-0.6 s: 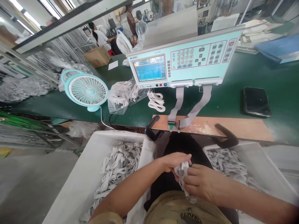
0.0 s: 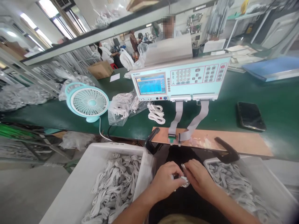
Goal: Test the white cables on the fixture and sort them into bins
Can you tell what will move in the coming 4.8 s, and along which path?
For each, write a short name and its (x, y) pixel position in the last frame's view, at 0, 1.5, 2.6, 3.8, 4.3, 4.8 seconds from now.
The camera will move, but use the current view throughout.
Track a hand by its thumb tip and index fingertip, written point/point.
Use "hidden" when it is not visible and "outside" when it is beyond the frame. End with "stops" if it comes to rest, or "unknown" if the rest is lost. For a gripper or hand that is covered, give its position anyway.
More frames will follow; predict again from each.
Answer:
coiled white cable: (184, 180) (176, 160) (174, 158) hidden hidden hidden
coiled white cable: hidden hidden hidden (175, 171) (182, 175) (175, 162)
left hand: (184, 181)/(184, 179) (170, 147)/(170, 156) (172, 145)/(173, 152) (173, 154)/(177, 161) (185, 164)/(185, 168) (175, 153)/(174, 158)
right hand: (185, 168)/(185, 173) (177, 147)/(176, 150) (176, 148)/(175, 150) unknown

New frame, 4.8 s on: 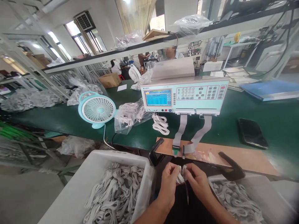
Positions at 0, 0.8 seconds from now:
left hand: (180, 166)/(179, 171) (178, 171)/(179, 164)
right hand: (185, 169)/(184, 171) (182, 159)/(182, 164)

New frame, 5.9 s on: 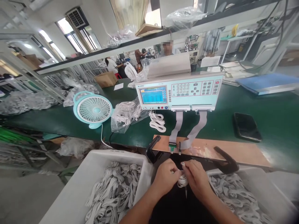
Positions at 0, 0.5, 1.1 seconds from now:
coiled white cable: (182, 180) (180, 172) (180, 168)
coiled white cable: (170, 200) (169, 188) (164, 182)
left hand: (179, 170)/(177, 176) (177, 164)/(176, 161) (174, 155)/(173, 164)
right hand: (185, 166)/(182, 166) (179, 157)/(178, 162) (177, 157)/(177, 160)

